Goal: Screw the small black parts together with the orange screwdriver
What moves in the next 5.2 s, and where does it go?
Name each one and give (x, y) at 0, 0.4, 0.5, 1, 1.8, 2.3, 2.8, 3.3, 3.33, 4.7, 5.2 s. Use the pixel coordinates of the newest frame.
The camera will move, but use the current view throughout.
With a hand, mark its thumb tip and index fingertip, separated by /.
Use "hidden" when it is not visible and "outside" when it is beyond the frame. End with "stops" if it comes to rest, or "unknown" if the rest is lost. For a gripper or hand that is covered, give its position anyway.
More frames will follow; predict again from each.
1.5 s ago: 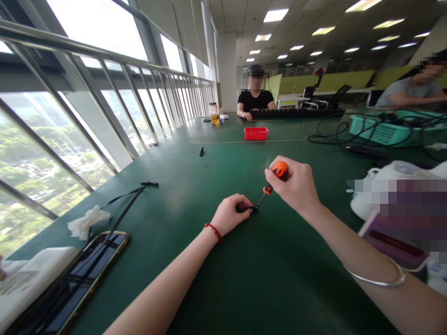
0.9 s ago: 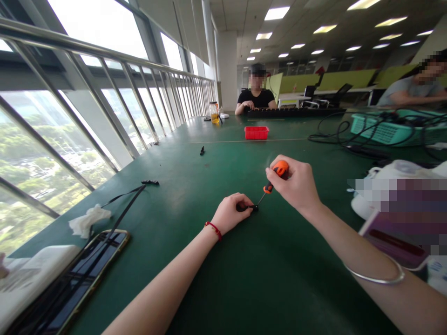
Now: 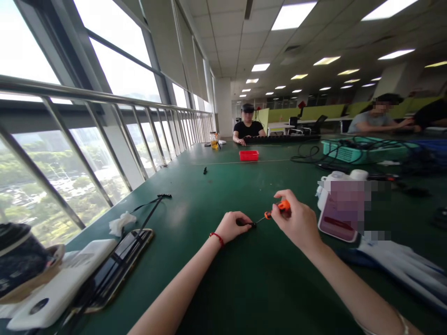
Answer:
orange and black screwdriver: (275, 211) (276, 223) (276, 223) (276, 225) (277, 223) (275, 224) (265, 240) (275, 219) (275, 219) (270, 225) (272, 224)
left hand: (251, 227)/(253, 226) (249, 233)/(251, 231) (249, 232)/(251, 231) (250, 233)/(252, 231) (249, 233)/(252, 231) (248, 233)/(251, 232) (242, 225)/(244, 225) stops
right hand: (274, 205)/(275, 202) (276, 216)/(276, 209) (275, 217)/(276, 214) (272, 218)/(276, 218) (273, 217)/(279, 215) (273, 219)/(278, 220) (261, 239)/(257, 242) (272, 223)/(270, 218) (273, 222)/(271, 217) (269, 225)/(268, 227) (270, 225)/(270, 227)

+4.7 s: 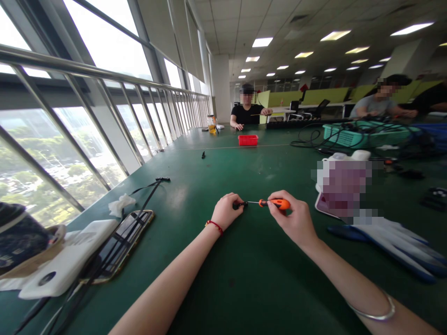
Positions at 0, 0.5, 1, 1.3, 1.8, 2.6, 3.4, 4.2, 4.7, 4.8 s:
orange and black screwdriver: (270, 203) (272, 202) (272, 203) (270, 204) (270, 204) (269, 207) (269, 207) (259, 204) (248, 193) (249, 191)
small black plastic part assembly: (240, 204) (240, 205) (241, 205) (240, 205) (240, 205) (240, 205) (240, 205) (227, 199) (237, 196) (238, 194)
left hand: (242, 206)/(242, 208) (241, 207)/(242, 208) (242, 207)/(242, 208) (242, 207)/(242, 208) (242, 207)/(242, 208) (242, 207)/(242, 208) (242, 207)/(242, 208) (230, 201)/(231, 201) (239, 197)/(241, 196) (241, 196)/(243, 196)
right hand: (269, 203)/(268, 205) (270, 203)/(270, 205) (270, 203)/(270, 205) (268, 203)/(268, 206) (269, 203)/(269, 205) (267, 207)/(266, 204) (266, 207)/(268, 197) (255, 208)/(252, 205) (246, 198)/(243, 196) (247, 198)/(244, 196)

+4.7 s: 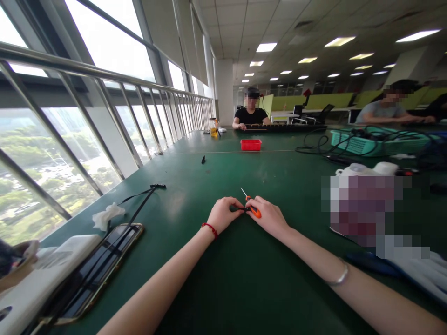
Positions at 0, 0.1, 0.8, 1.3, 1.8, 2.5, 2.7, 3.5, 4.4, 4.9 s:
orange and black screwdriver: (251, 206) (253, 204) (253, 206) (253, 205) (252, 206) (253, 206) (253, 208) (256, 203) (257, 202) (265, 197)
right hand: (249, 212)/(246, 209) (250, 212)/(247, 209) (249, 213)/(246, 209) (250, 211)/(246, 209) (249, 212)/(247, 210) (251, 213)/(248, 210) (251, 212)/(248, 211) (250, 208)/(249, 207) (250, 207)/(250, 205) (259, 197)/(258, 199)

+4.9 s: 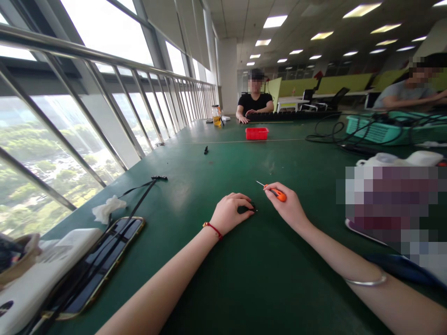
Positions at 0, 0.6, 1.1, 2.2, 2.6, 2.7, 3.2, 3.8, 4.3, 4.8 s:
orange and black screwdriver: (273, 191) (268, 193) (266, 195) (266, 196) (265, 194) (263, 194) (261, 197) stops
small black plastic part assembly: (248, 209) (174, 195) (171, 197) (174, 197) (225, 200) (240, 202) (247, 202) stops
left hand: (252, 212)/(253, 211) (179, 196)/(177, 196) (171, 195)/(169, 196) (175, 195)/(172, 197) (227, 202)/(227, 202) (242, 204)/(242, 204) (251, 205)/(252, 203) stops
right hand: (267, 191)/(265, 193) (262, 196)/(261, 197) (260, 199)/(259, 199) (260, 200)/(258, 199) (260, 200)/(255, 197) (261, 201)/(255, 198) (257, 205)/(254, 202) stops

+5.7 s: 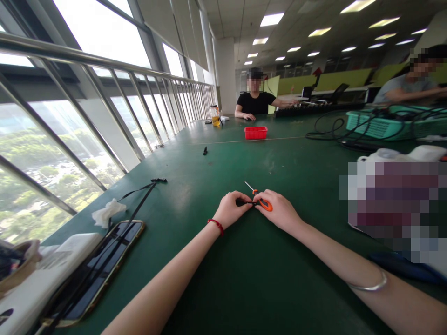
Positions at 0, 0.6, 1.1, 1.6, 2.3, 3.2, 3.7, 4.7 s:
orange and black screwdriver: (260, 198) (260, 198) (260, 198) (285, 178) (279, 185) (266, 176) (260, 173) (262, 176)
right hand: (259, 207)/(254, 204) (258, 207)/(254, 204) (257, 206)/(254, 204) (281, 170)/(281, 180) (276, 174)/(278, 187) (261, 163)/(268, 171) (258, 164)/(264, 166) (258, 168)/(264, 169)

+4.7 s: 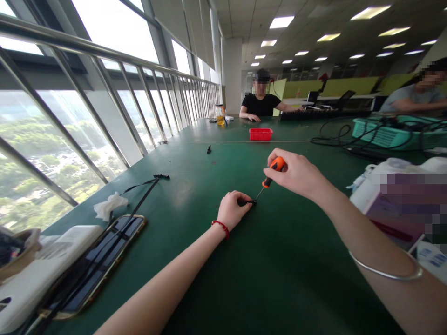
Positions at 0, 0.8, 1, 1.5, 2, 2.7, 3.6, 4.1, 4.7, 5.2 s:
orange and black screwdriver: (270, 178) (272, 178) (270, 179) (271, 179) (272, 181) (267, 182) (264, 184) (263, 186) (261, 181) (262, 187)
right hand: (266, 170)/(272, 171) (267, 166)/(272, 170) (266, 169)/(270, 173) (266, 172)/(269, 172) (263, 168)/(269, 174) (260, 175)/(264, 182) (258, 178)/(263, 184) (254, 178)/(260, 176) (254, 181)/(257, 173) (249, 177)/(259, 176)

